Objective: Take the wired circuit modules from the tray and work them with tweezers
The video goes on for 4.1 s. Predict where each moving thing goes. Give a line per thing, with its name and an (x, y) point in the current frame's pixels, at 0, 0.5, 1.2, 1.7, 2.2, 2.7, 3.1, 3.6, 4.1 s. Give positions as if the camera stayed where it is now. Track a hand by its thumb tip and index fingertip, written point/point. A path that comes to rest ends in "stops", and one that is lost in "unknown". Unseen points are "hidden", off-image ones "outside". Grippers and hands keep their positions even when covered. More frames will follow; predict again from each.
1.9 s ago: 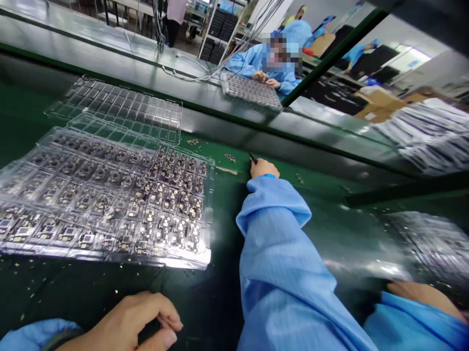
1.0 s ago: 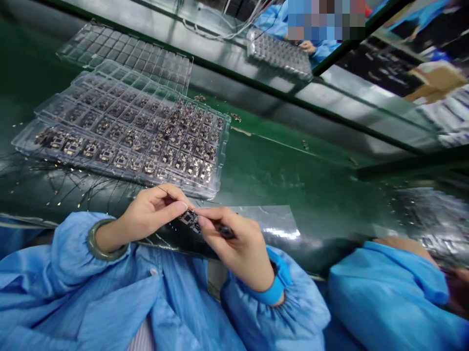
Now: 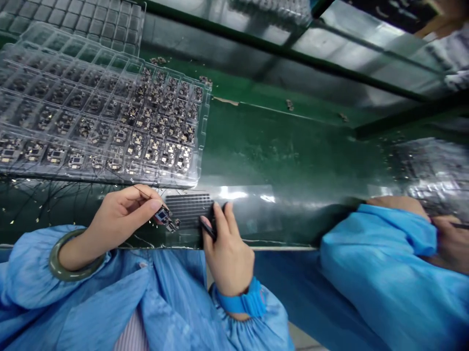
black tweezers: (208, 229) (274, 227) (250, 222) (250, 223) (252, 225) (250, 224) (257, 223) (233, 213) (225, 210)
small wired circuit module: (166, 217) (185, 240) (184, 233) (184, 232) (185, 231) (184, 230) (185, 229) (181, 217) (178, 215)
left hand: (161, 202)/(161, 209) (183, 222)/(188, 229) (186, 214)/(186, 223) (186, 214)/(186, 223) (186, 213)/(185, 221) (185, 212)/(186, 219) (185, 211)/(185, 218) (180, 200)/(180, 207) (176, 198)/(176, 204)
right hand: (203, 224)/(212, 205) (273, 209)/(255, 215) (225, 213)/(229, 214) (222, 220)/(227, 216) (224, 219)/(229, 214) (221, 217)/(226, 215) (232, 215)/(237, 214) (209, 202)/(214, 197) (202, 197)/(210, 189)

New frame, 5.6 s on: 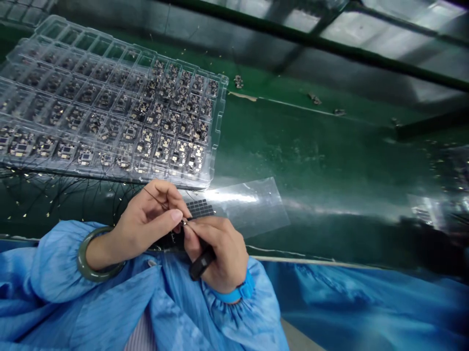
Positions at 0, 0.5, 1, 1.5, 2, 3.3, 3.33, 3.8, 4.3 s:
black tweezers: (202, 263) (220, 243) (197, 248) (113, 138) (111, 164) (308, 62) (302, 74) (204, 204) (203, 205)
small wired circuit module: (181, 225) (184, 224) (166, 224) hidden hidden hidden hidden hidden hidden
small wired circuit module: (314, 98) (314, 98) (314, 98) (314, 98) (314, 98) (266, 78) (259, 90) (173, 208) (174, 205)
left hand: (181, 210)/(180, 207) (179, 218)/(180, 212) (161, 216)/(167, 218) (154, 216)/(166, 205) (156, 211)/(165, 218) (172, 230)/(190, 225) (172, 227)/(189, 221) (172, 193)/(173, 195) (165, 196)/(166, 194)
right hand: (186, 229)/(185, 230) (191, 226)/(189, 228) (169, 236)/(167, 228) (136, 131)/(135, 133) (119, 165)/(117, 140) (280, 73)/(272, 80) (270, 81)/(263, 88) (186, 204)/(180, 198) (185, 205)/(180, 200)

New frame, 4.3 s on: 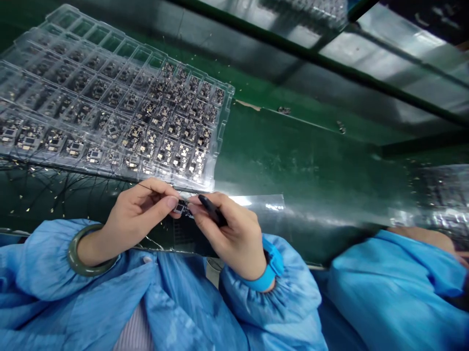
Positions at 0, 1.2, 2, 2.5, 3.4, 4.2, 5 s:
black tweezers: (212, 210) (213, 223) (279, 234) (279, 246) (275, 241) (272, 245) (250, 224)
small wired circuit module: (184, 209) (180, 213) (198, 238) (205, 251) (202, 249) (207, 244) (203, 236)
left hand: (175, 199)/(176, 198) (175, 201)/(171, 201) (191, 224)/(188, 226) (205, 238)/(200, 241) (202, 238)/(197, 240) (205, 229)/(200, 232) (203, 222)/(199, 227)
right hand: (194, 209)/(189, 203) (193, 215)/(187, 212) (313, 227)/(273, 226) (251, 233)/(258, 235) (245, 230)/(253, 235) (253, 232)/(256, 238) (221, 213)/(230, 218)

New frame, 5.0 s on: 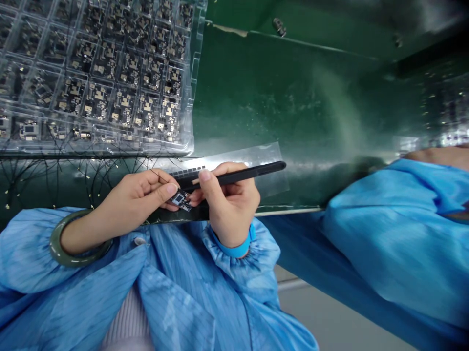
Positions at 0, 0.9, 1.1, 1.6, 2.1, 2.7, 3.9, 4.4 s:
black tweezers: (236, 176) (260, 192) (214, 202) (199, 246) (187, 235) (144, 243) outside outside
small wired circuit module: (182, 201) (182, 197) (177, 192) (174, 202) (160, 200) (107, 196) hidden hidden
left hand: (183, 186)/(180, 192) (175, 178)/(175, 184) (171, 180)/(170, 184) (162, 198)/(169, 192) (147, 194)/(161, 192) (104, 203)/(118, 174) (143, 187)/(156, 188) (145, 188)/(158, 187)
right hand: (201, 171)/(212, 175) (224, 188)/(215, 187) (188, 195)/(190, 201) (181, 207)/(179, 206) (167, 204)/(166, 205) (129, 203)/(106, 199) outside outside

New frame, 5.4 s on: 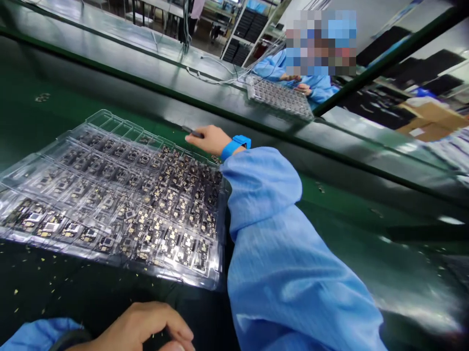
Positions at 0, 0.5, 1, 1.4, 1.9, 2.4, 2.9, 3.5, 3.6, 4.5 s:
black tweezers: (193, 132) (141, 123) (163, 96) (217, 239) outside outside outside outside outside (282, 332)
small wired circuit module: hidden (134, 136) (156, 111) (197, 238) outside outside outside outside outside outside
right hand: (187, 139)/(192, 142) (141, 138)/(144, 132) (160, 110)/(165, 114) (201, 238)/(202, 238) outside outside outside outside/(263, 342) (277, 346)/(263, 334) (254, 311)/(256, 315)

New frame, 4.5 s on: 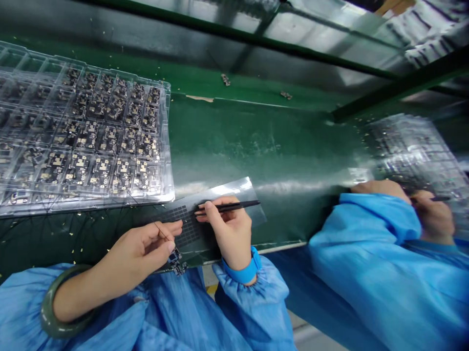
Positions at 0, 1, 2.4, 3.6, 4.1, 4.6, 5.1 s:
black tweezers: (229, 207) (235, 211) (205, 218) (204, 245) (178, 253) (184, 277) (152, 295)
small wired circuit module: (177, 261) (175, 256) (158, 229) (155, 229) (152, 233) (153, 249) (127, 263)
left hand: (175, 240)/(174, 250) (173, 238)/(173, 246) (154, 219)/(155, 222) (150, 219)/(151, 221) (146, 225)/(144, 229) (142, 246)/(154, 248) (115, 249)/(123, 256)
right hand: (205, 201)/(210, 205) (218, 204)/(219, 210) (185, 207)/(188, 211) (178, 229)/(186, 228) (159, 235)/(155, 237) (161, 250)/(154, 255) (121, 280)/(121, 271)

